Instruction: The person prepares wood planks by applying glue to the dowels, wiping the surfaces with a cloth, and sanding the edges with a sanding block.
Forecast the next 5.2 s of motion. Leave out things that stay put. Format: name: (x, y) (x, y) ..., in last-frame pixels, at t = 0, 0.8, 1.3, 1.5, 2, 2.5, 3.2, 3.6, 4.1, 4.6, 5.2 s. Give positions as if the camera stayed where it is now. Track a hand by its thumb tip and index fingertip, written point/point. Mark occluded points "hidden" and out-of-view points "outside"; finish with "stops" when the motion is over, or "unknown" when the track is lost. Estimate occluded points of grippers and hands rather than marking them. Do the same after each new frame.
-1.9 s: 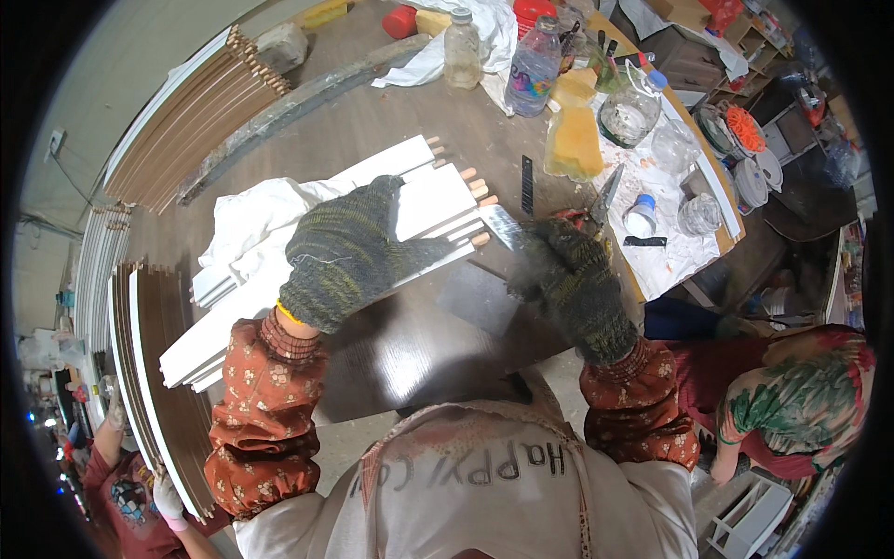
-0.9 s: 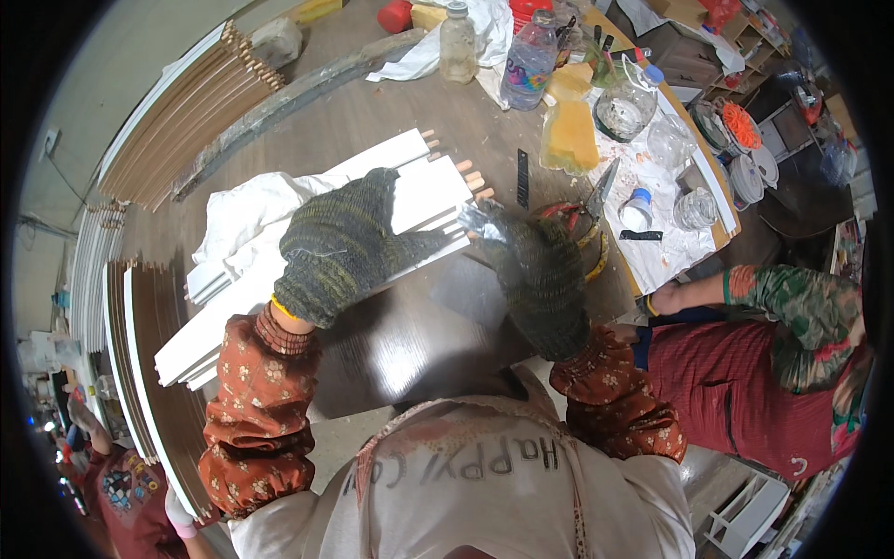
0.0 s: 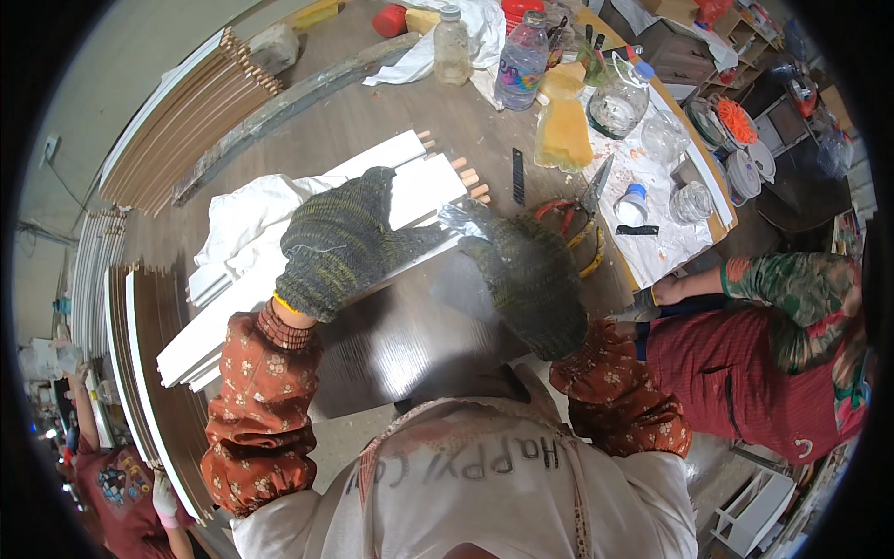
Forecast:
metal utility blade: (461, 221) (466, 220) (475, 214) (479, 212) (602, 218) (629, 230) (631, 244) stops
left hand: (425, 237)/(381, 178) (425, 237)/(386, 178) (422, 240)/(382, 173) (424, 240)/(386, 176) (429, 238)/(385, 171) (415, 236)/(373, 172) (394, 242)/(358, 170) (357, 232)/(339, 175) (395, 264)/(364, 176) (278, 389)/(240, 374) (228, 397)/(197, 387)
right hand: (475, 262)/(472, 222) (482, 256)/(476, 228) (482, 253)/(461, 213) (485, 252)/(468, 217) (611, 257)/(607, 235) (607, 247)/(624, 225) (544, 278)/(559, 250) (541, 275)/(553, 253) (562, 276)/(570, 256) (570, 257)/(577, 231) (557, 125)/(587, 97)

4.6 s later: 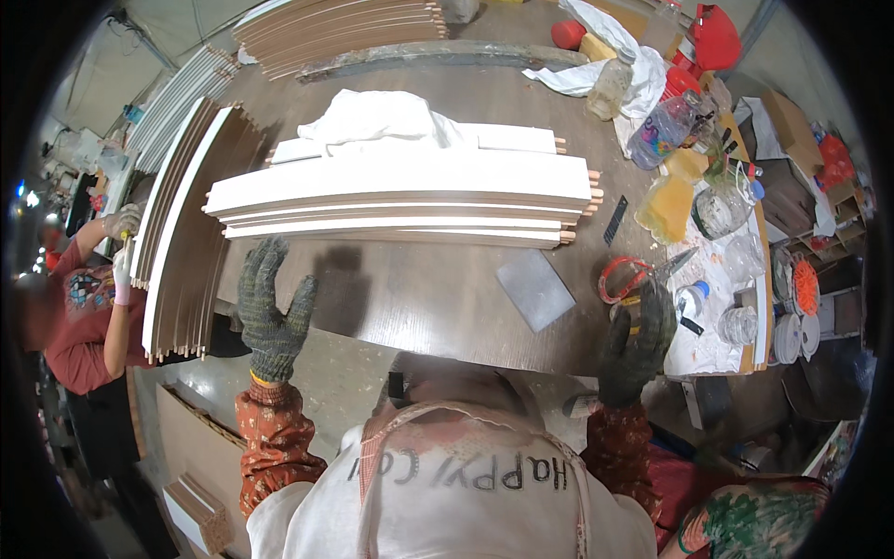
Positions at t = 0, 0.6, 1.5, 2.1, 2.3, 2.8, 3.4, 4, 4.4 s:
large yellow sponge: (666, 208) (666, 208) (660, 237) (603, 227) (606, 213) (229, 218) (626, 296) (653, 284) (635, 306)
white plank with dowels: (402, 176) (402, 176) (402, 176) (402, 176) (402, 176) (402, 176) (402, 176) (402, 176) (171, 64)
left hand: (306, 281)/(282, 246) (253, 263)/(232, 233) (253, 201)/(244, 168) (252, 201)/(250, 168) (210, 202)/(217, 176) (234, 196)/(242, 176) (214, 193)/(217, 165) (337, 215)/(339, 152) (239, 152)/(230, 99)
right hand: (629, 309)/(648, 288) (666, 196)/(700, 187) (669, 261)/(693, 221) (594, 265)/(635, 217) (595, 253)/(641, 206) (243, 249)/(226, 218) (612, 320)/(669, 292) (616, 304)/(673, 285) (603, 322)/(666, 313)

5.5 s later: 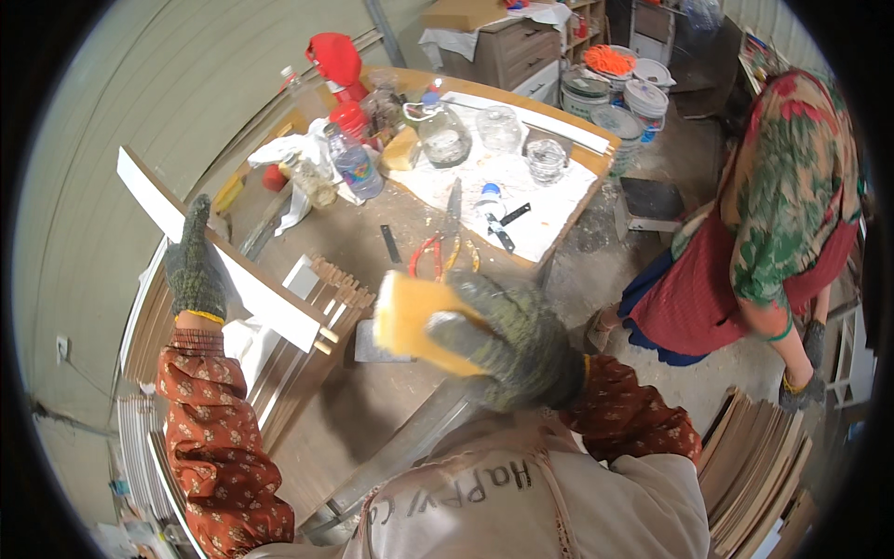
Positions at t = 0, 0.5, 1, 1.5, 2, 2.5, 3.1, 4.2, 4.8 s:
large yellow sponge: (426, 321) (554, 332) (487, 354) (464, 364) (478, 373) (505, 374) (286, 442) (277, 423) (332, 348)
white plank with dowels: (230, 273) (221, 297) (221, 331) (183, 352) (142, 377) (226, 350) (258, 326) (235, 299) (199, 367)
left hand: (206, 214)/(207, 213) (230, 280)/(235, 272) (261, 395)/(234, 352) (252, 445)/(216, 408) (168, 398)/(159, 374) (184, 346)/(177, 318) (194, 326)/(197, 297) (221, 308)/(217, 295) (185, 445)/(214, 392)
right hand: (459, 364)/(434, 326) (573, 356)/(571, 293) (519, 371)/(494, 321) (480, 351)/(447, 325) (512, 360)/(473, 341) (496, 370)/(477, 354) (344, 448)/(281, 435) (318, 425)/(284, 423) (369, 365)/(343, 323)

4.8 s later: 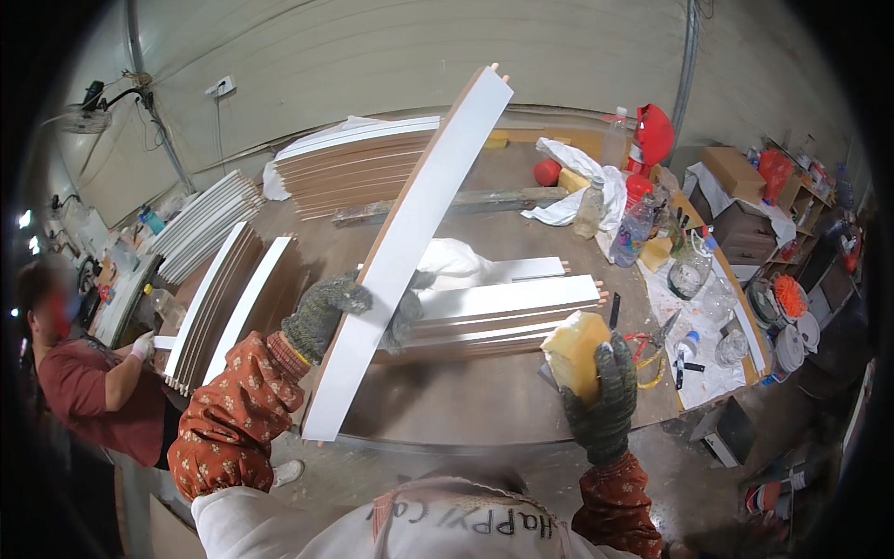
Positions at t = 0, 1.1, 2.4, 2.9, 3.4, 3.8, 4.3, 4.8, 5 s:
large yellow sponge: (577, 355) (578, 204) (458, 359) (648, 372) (688, 336) (682, 343) stops
white plank with dowels: (402, 245) (398, 321) (400, 272) (391, 276) (502, 391) (468, 408) (423, 402) (416, 399) (437, 392)
gray sanding block: (576, 376) (576, 376) (576, 376) (576, 376) (576, 376) (580, 376) (585, 376) (590, 376) (560, 391)
left hand: (363, 299)/(414, 281) (345, 407)/(371, 390) (388, 185)/(439, 194) (380, 191)/(438, 216) (428, 427)/(451, 372) (435, 443)/(444, 413) (401, 430)/(401, 390) (404, 429)/(403, 391) (429, 434)/(428, 381)
right hand: (571, 386)/(603, 347) (579, 227)/(600, 181) (476, 389)/(477, 333) (647, 397)/(671, 359) (683, 337)/(708, 309) (523, 417)/(522, 371) (541, 408)/(539, 360) (586, 395)/(602, 350) (566, 410)/(574, 365)

